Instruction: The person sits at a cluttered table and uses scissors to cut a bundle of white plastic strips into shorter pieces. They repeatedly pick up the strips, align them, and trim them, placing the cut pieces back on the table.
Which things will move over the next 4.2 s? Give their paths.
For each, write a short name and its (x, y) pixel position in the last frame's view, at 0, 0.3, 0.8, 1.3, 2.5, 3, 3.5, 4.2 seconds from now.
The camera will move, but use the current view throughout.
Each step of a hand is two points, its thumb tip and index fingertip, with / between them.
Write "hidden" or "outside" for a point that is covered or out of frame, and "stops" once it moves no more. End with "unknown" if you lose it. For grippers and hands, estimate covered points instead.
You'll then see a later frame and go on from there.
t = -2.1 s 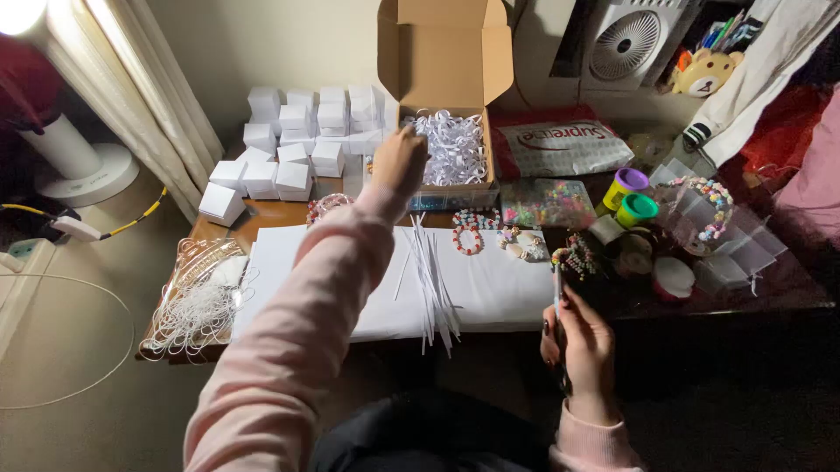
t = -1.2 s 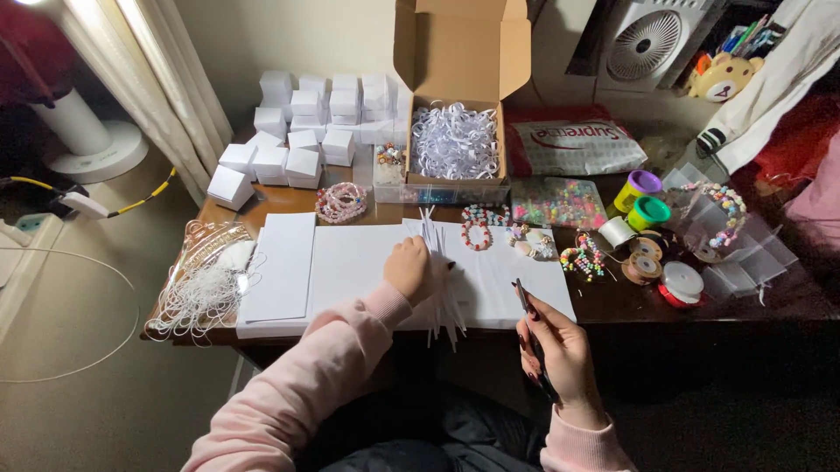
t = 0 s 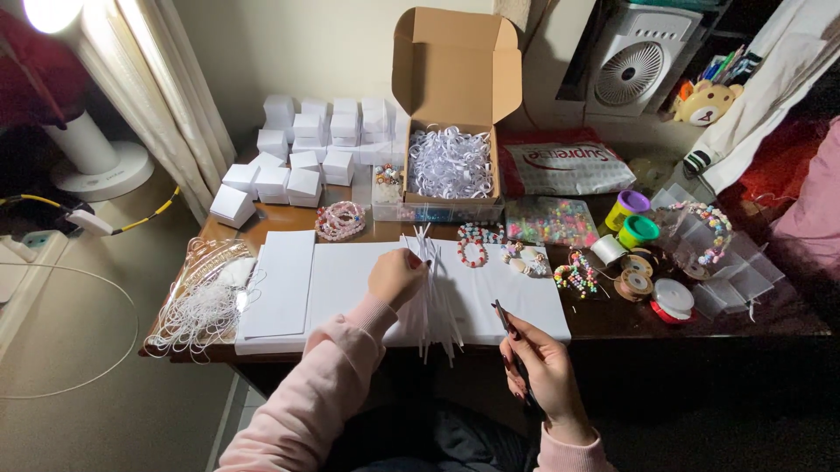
black-handled scissors: (513, 349) (511, 350) (507, 350) (503, 350) (482, 347) (582, 333) (471, 352) (487, 340)
thin white strip: hidden hidden (421, 278) (411, 273) (455, 323) (424, 321) (442, 335) (468, 319)
left hand: (426, 263)/(416, 273) (427, 264)/(419, 268) (430, 262)/(419, 269) (404, 254)/(401, 242) (446, 328)/(437, 332) (416, 311)/(415, 318) (431, 328)/(428, 330) (462, 338)/(453, 334)
right hand: (510, 336)/(498, 312) (509, 337)/(497, 312) (505, 340)/(492, 315) (501, 339)/(488, 315) (476, 346)/(468, 318) (583, 332)/(585, 302) (471, 360)/(453, 331) (486, 332)/(480, 300)

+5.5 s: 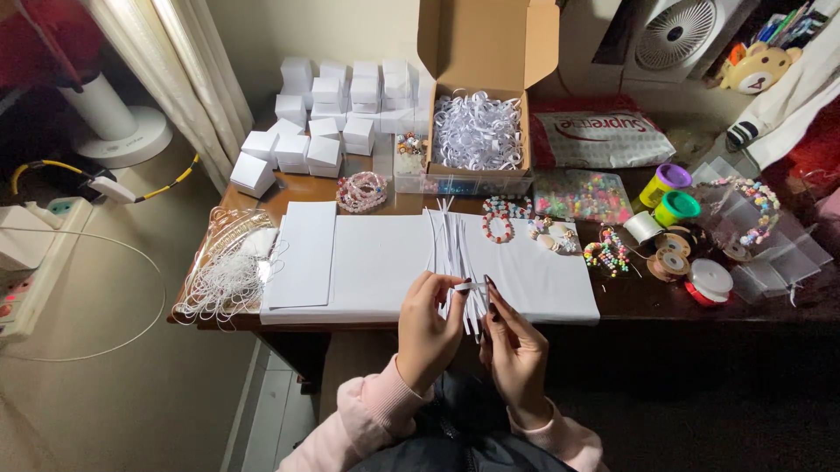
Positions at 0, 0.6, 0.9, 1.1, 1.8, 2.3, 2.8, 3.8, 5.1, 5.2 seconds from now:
black-handled scissors: (490, 321) (606, 313) (578, 310) (571, 311) (526, 318) (518, 319) (507, 321) (529, 325) (511, 342) (510, 342)
thin white strip: (470, 286) (423, 205) (464, 108) hidden hidden hidden hidden hidden hidden hidden
thin white strip: hidden hidden hidden hidden hidden hidden (431, 246) (488, 303) (472, 301) (478, 294)
left hand: (459, 290)/(463, 288) (416, 193)/(417, 189) (454, 108)/(455, 91) (436, 143)/(470, 100) (463, 271)/(439, 266) (442, 257)/(437, 261) (432, 237)/(426, 251) (466, 317)/(457, 321) (459, 294)/(462, 292) (461, 291)/(472, 273)
right hand: (490, 316)/(491, 289) (612, 304)/(627, 277) (578, 306)/(587, 280) (572, 306)/(576, 278) (525, 311)/(520, 283) (518, 314)/(512, 286) (503, 315)/(496, 290) (526, 324)/(515, 293) (510, 339)/(485, 327) (508, 336)/(481, 325)

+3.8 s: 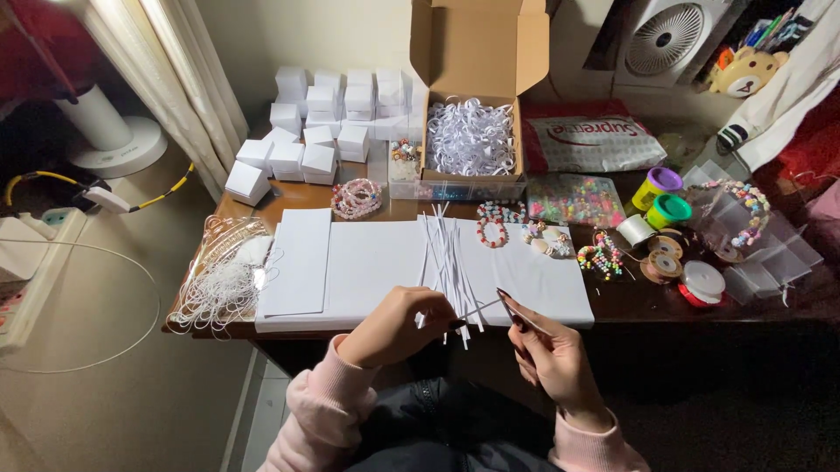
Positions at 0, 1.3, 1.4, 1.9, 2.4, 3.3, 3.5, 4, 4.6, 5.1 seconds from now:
black-handled scissors: (522, 330) (504, 347) (503, 347) (512, 340) (511, 339) (499, 342) (498, 341) (497, 339) (632, 309) (572, 322)
thin white strip: (480, 308) (465, 306) (470, 300) (480, 306) (479, 308) (476, 305) (475, 307) (491, 293) (440, 271) hidden
left hand: (459, 323)/(450, 327) (451, 300)/(454, 298) (453, 296)/(463, 279) (489, 319)/(461, 291) (467, 318)/(459, 311) (478, 316)/(467, 313) (478, 317)/(473, 316) (474, 320)/(470, 320) (445, 270)/(433, 268) (430, 140)/(442, 116)
right hand: (519, 329)/(508, 298) (504, 345)/(479, 333) (501, 342)/(475, 330) (510, 329)/(484, 308) (511, 329)/(486, 308) (503, 329)/(480, 304) (504, 332)/(482, 307) (495, 330)/(476, 307) (637, 294)/(637, 269) (570, 314)/(562, 286)

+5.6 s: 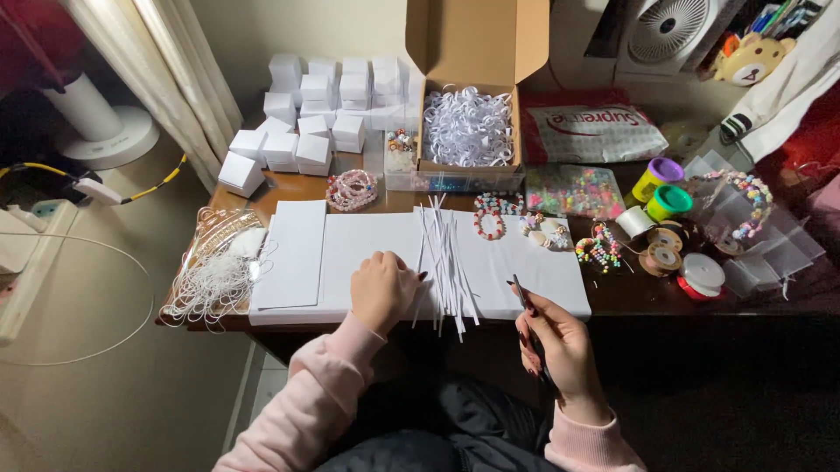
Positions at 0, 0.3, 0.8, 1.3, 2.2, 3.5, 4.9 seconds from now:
black-handled scissors: (532, 324) (530, 323) (522, 326) (489, 335) (526, 307) (495, 343) (596, 301)
thin white strip: (421, 249) (421, 249) (419, 248) (463, 269) (477, 295) (456, 311) (439, 317)
left hand: (417, 277)/(397, 271) (407, 273)/(401, 275) (413, 267)/(402, 270) (449, 299)/(432, 282) (443, 318)/(436, 322) (441, 297)/(442, 297) (442, 314)/(439, 314)
right hand: (527, 312)/(512, 287) (527, 314)/(512, 290) (519, 315)/(503, 291) (489, 327)/(465, 293) (522, 307)/(519, 278) (497, 338)/(471, 325) (599, 289)/(600, 259)

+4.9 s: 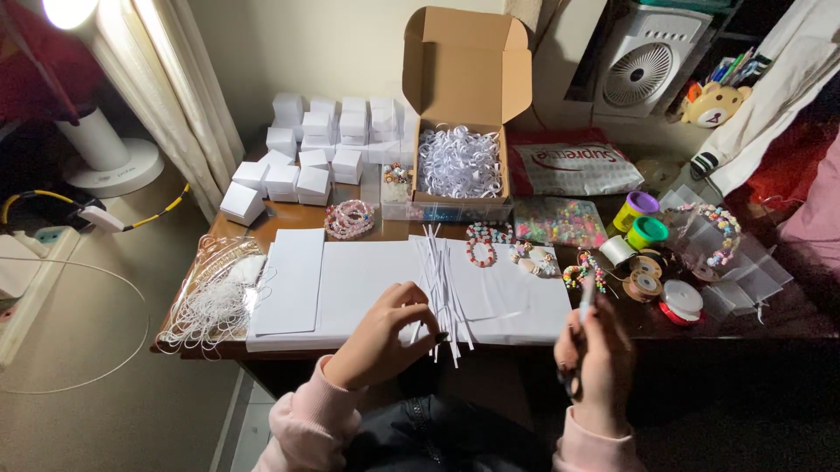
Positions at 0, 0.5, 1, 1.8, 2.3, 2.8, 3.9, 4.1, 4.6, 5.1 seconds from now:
black-handled scissors: (583, 323) (597, 328) (580, 338) (543, 342) (530, 348) (488, 358) (489, 353) (485, 350) (483, 355) (492, 342)
thin white strip: (436, 338) (441, 177) hidden hidden hidden hidden hidden hidden hidden hidden
thin white strip: hidden hidden hidden hidden (419, 287) (473, 310) (460, 325) (460, 326) (448, 304) (474, 322)
left hand: (439, 335)/(436, 335) (447, 184)/(435, 191) (416, 214)/(415, 199) (424, 288)/(414, 290) (420, 274)/(415, 275) (463, 332)/(457, 335) (438, 326)/(446, 325) (446, 326)/(446, 326) (459, 334)/(476, 319) (477, 336)/(463, 323)
right hand: (585, 311)/(585, 282) (603, 320)/(597, 290) (582, 328)/(576, 297) (543, 334)/(533, 305) (527, 334)/(512, 309) (487, 352)/(470, 314) (487, 361)/(470, 324) (485, 353)/(469, 328) (481, 355)/(461, 337) (493, 332)/(479, 306)

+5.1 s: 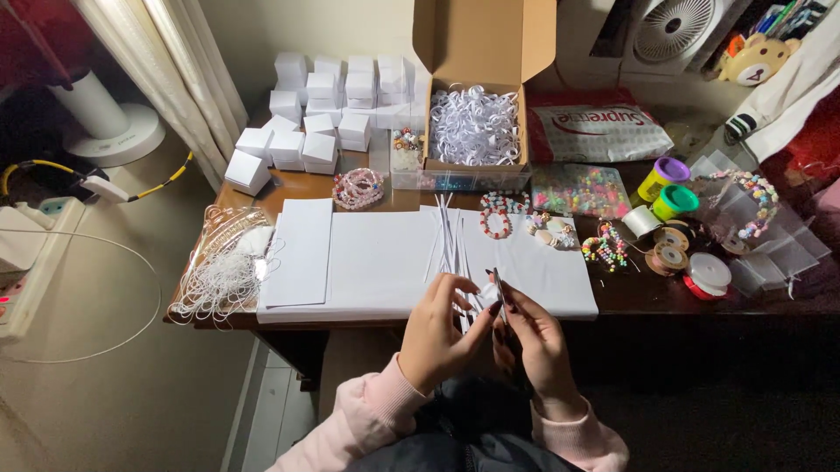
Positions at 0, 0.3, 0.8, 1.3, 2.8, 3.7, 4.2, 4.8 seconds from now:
black-handled scissors: (505, 316) (498, 318) (486, 315) (629, 316) (519, 314) (495, 328) (516, 315) (487, 330)
thin white strip: (487, 296) (491, 284) (474, 294) (423, 260) hidden hidden hidden hidden
thin white strip: hidden hidden hidden hidden hidden (488, 299) (484, 295) (469, 306)
left hand: (489, 311)/(476, 297) (485, 301)/(480, 304) (464, 288)/(464, 292) (409, 253)/(412, 251) (443, 275)/(428, 266) (470, 311)/(460, 292) (468, 309)/(452, 296) (456, 316)/(445, 298)
right hand: (506, 306)/(492, 279) (500, 310)/(488, 279) (489, 312)/(485, 286) (639, 302)/(663, 274) (520, 307)/(518, 283) (498, 326)/(477, 300) (511, 318)/(510, 289) (493, 334)/(469, 302)

